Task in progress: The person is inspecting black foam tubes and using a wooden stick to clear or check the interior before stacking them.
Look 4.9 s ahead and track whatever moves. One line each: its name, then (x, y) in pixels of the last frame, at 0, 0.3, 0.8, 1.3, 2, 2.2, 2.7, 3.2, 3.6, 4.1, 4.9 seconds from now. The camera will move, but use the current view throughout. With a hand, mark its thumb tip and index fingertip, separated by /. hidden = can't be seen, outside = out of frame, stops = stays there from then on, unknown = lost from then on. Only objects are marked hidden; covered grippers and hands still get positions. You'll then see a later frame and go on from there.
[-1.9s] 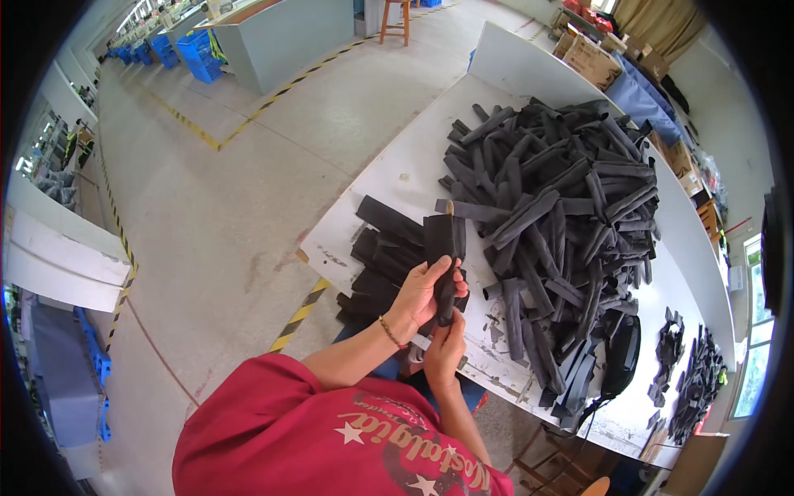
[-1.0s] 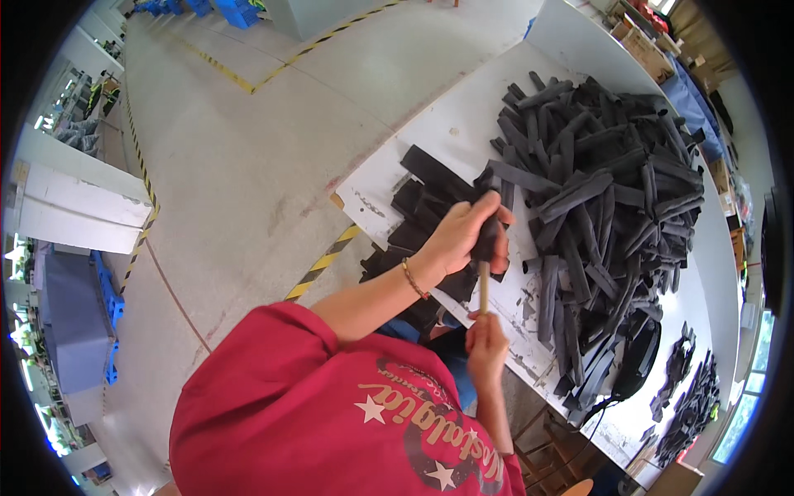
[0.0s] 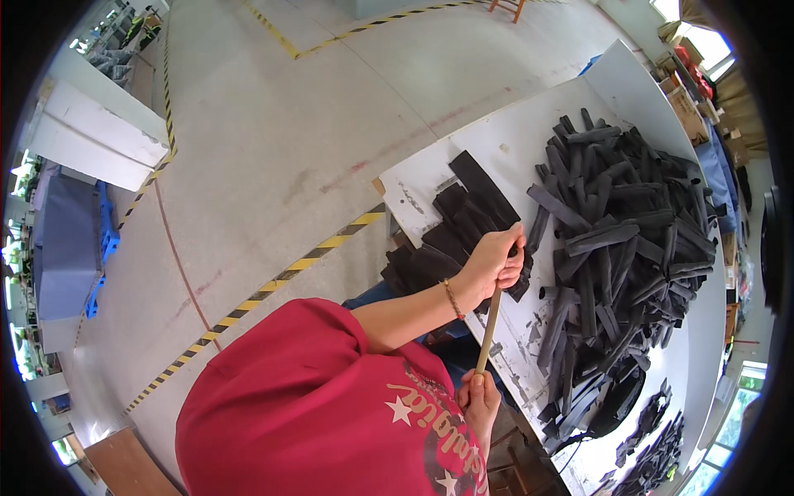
wooden stick: (491, 320) (489, 323) (479, 320) (487, 340) (586, 274) (609, 260) (597, 264) (605, 270) (604, 261) (613, 272) (604, 257)
black foam tube: (512, 252) (508, 251) (500, 257) (507, 265) (532, 263) (534, 269) (529, 279) (509, 291) (537, 295) (522, 291) (519, 309)
left hand: (519, 227)/(517, 251) (514, 218)/(517, 242) (517, 228)/(513, 252) (529, 236)/(525, 256) (506, 191)/(506, 206) (502, 205)/(502, 222) (502, 222)/(500, 249) (548, 273)/(545, 275) (552, 255)/(548, 265) (543, 287)/(543, 283) (554, 287)/(550, 288)
right hand: (475, 375)/(463, 379) (476, 380)/(467, 383) (467, 379)/(462, 379) (473, 402)/(464, 405) (525, 306)/(536, 302) (549, 291)/(558, 287) (553, 284)/(555, 292) (544, 294)/(552, 303) (552, 293)/(556, 299) (565, 302)/(571, 299) (558, 300)/(557, 307)

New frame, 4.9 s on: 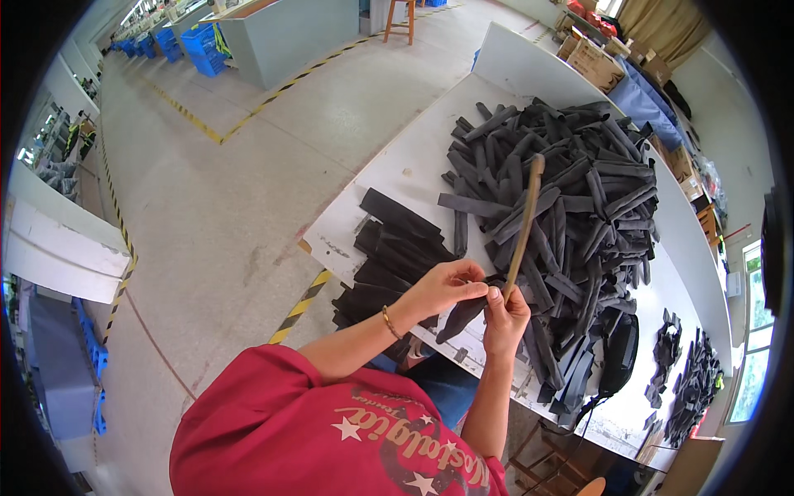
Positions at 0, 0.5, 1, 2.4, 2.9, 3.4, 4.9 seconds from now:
wooden stick: (524, 231) (596, 203) (569, 238) (509, 309) (509, 323) (496, 325) (428, 328)
black foam tube: (466, 310) (515, 267) (566, 245) stops
black foam tube: hidden hidden (420, 258) (418, 259) (416, 256) (422, 260) (428, 279)
left hand: (482, 278)/(481, 280) (464, 315)/(459, 320) (368, 354)/(386, 333) (456, 289)/(457, 281) (457, 290)/(456, 285) (452, 289)/(459, 284) (430, 241)/(437, 251)
right hand: (493, 288)/(497, 295) (560, 253)/(555, 258) (547, 289)/(547, 282) (525, 357)/(523, 350) (525, 369)/(526, 361) (528, 374)/(528, 367) (430, 376)/(427, 372)

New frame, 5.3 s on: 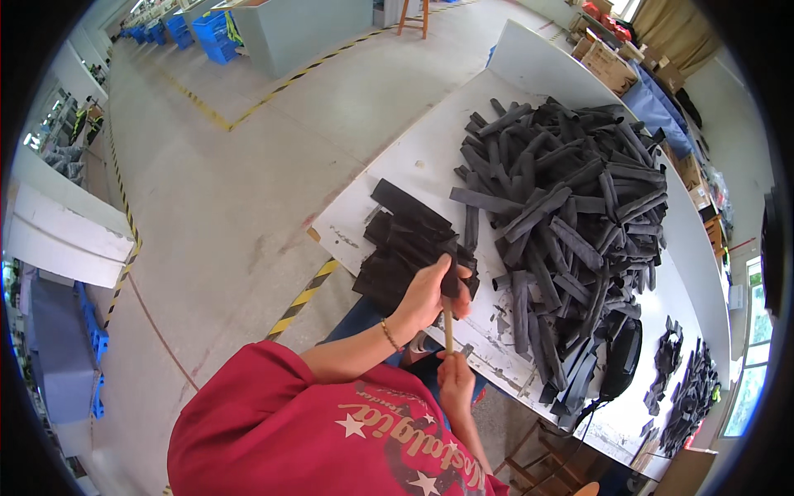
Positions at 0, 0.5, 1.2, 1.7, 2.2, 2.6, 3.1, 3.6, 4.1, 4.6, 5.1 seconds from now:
wooden stick: (448, 317) (434, 366) (574, 242) (543, 240) (636, 201) (540, 273) (495, 330) (469, 288) (453, 273) (463, 266) (437, 320)
black foam tube: (450, 273) (426, 273) (502, 292) (477, 316) (568, 242) (589, 215) stops
black foam tube: hidden hidden hidden hidden hidden (425, 268) (433, 271) (469, 278) (450, 270) (460, 269) (440, 270)
left hand: (440, 246)/(461, 265) (415, 192)/(415, 214) (486, 322)/(478, 333) (501, 278)/(505, 278) (465, 251)/(467, 250) (460, 300)/(457, 295) (464, 292)/(467, 290) (485, 331)/(489, 326) (454, 254)/(465, 261) (463, 263)/(472, 269) (449, 233)/(454, 247)
right hand: (448, 359)/(440, 359) (452, 409)/(447, 415) (519, 278)/(518, 289) (500, 297)/(506, 298) (593, 257)/(591, 259) (547, 324)/(542, 320) (532, 375)/(527, 371) (487, 340)/(481, 326) (449, 329)/(449, 318) (451, 321)/(444, 328) (436, 362)/(430, 365)

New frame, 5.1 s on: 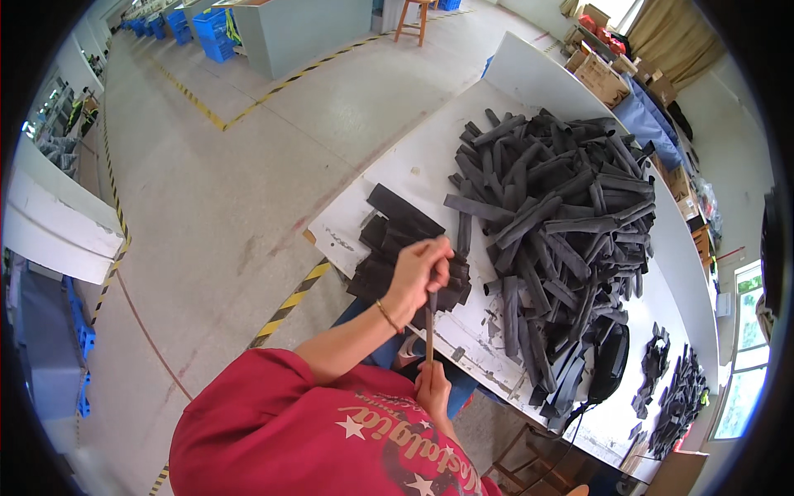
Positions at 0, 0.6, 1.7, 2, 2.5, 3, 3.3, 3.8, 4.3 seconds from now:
wooden stick: (429, 325) (424, 324) (461, 303) (464, 287) (459, 280) (459, 283) (458, 285) (443, 302) (440, 310)
black foam tube: (434, 275) (421, 260) (466, 271) (465, 277) (456, 286) (454, 287) (454, 288) (441, 288) (440, 298)
left hand: (444, 240)/(448, 253) (421, 229)/(430, 251) (468, 279)/(478, 295) (465, 283)/(478, 290) (471, 256)/(479, 260) (467, 249)/(476, 253) (465, 252)/(475, 255) (459, 234)/(465, 241) (436, 262)/(457, 276)
right hand: (428, 365)/(422, 369) (432, 377)/(425, 386) (447, 353)/(435, 363) (447, 340)/(435, 347) (444, 338)/(435, 341) (441, 341)/(433, 343) (440, 341)/(435, 338) (430, 353)/(424, 358) (433, 356)/(425, 362)

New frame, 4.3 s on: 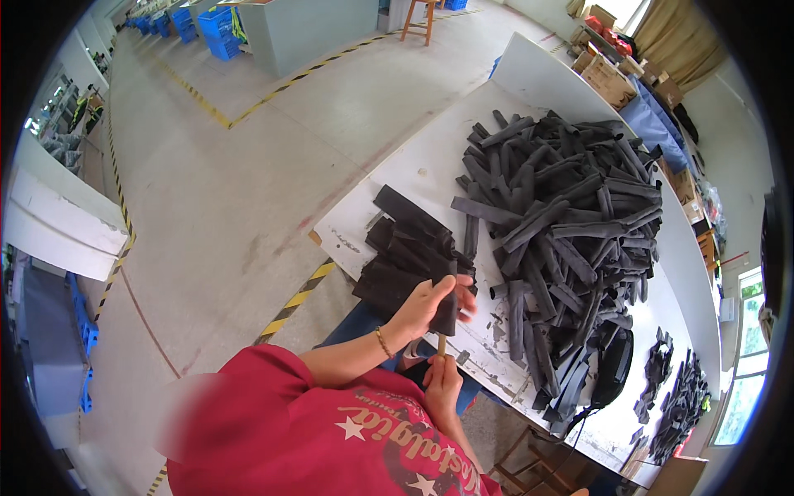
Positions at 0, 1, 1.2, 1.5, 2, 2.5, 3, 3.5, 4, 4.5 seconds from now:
wooden stick: (445, 312) (431, 330) (435, 349) (446, 348) (458, 331) (457, 356) (462, 357) (363, 415) (549, 269) (589, 293)
black foam tube: (445, 301) (433, 271) (431, 268) (441, 264) (448, 262) (464, 281) (461, 276) (454, 277) (462, 303) (495, 316)
left hand: (443, 265)/(463, 279) (430, 247)/(437, 269) (428, 236)/(433, 256) (444, 237)/(445, 256) (438, 243)/(452, 263) (469, 258)/(466, 275) (455, 243)/(456, 259) (435, 218)/(436, 230) (449, 238)/(451, 253) (508, 301)/(509, 304)
right hand: (438, 359)/(430, 365) (434, 387)/(430, 393) (439, 402)/(431, 412) (450, 409)/(449, 412) (465, 392)/(456, 400) (458, 415)/(449, 426) (465, 424)/(458, 432) (439, 405)/(435, 411) (474, 329)/(481, 325) (512, 319)/(510, 321)

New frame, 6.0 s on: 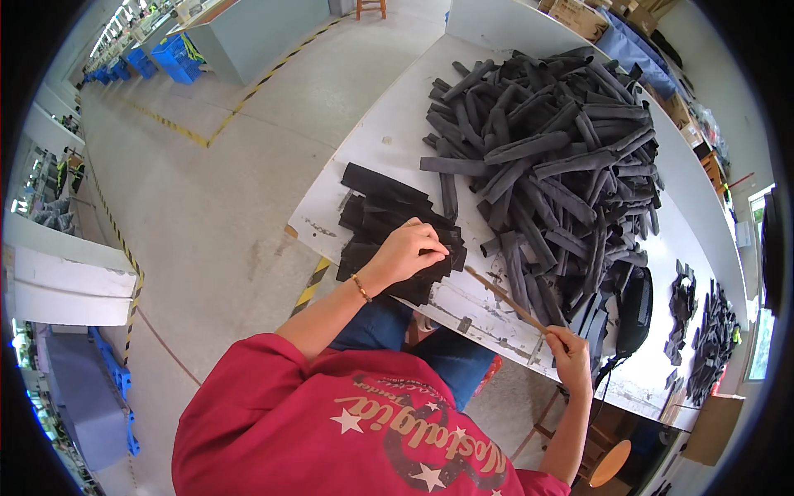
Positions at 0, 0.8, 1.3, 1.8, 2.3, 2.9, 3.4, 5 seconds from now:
wooden stick: (507, 300) (498, 300) (501, 300) (480, 293) (434, 240) (431, 282) (445, 278) (509, 258)
black foam tube: (412, 252) (406, 255) (407, 255) (425, 266) (425, 243) (423, 260) (437, 250) (445, 243)
left hand: (441, 259)/(443, 255) (441, 265)/(443, 260) (441, 266)/(444, 261) (463, 285)/(466, 282) (424, 232)/(437, 233) (428, 222)/(435, 229) (423, 210)/(445, 223) (430, 186)/(436, 204)
right hand: (553, 337)/(551, 330) (551, 338)/(549, 329) (553, 339)/(552, 330) (521, 325)/(520, 314) (445, 300)/(443, 304) (433, 334)/(430, 330) (447, 341)/(440, 342) (478, 335)/(495, 317)

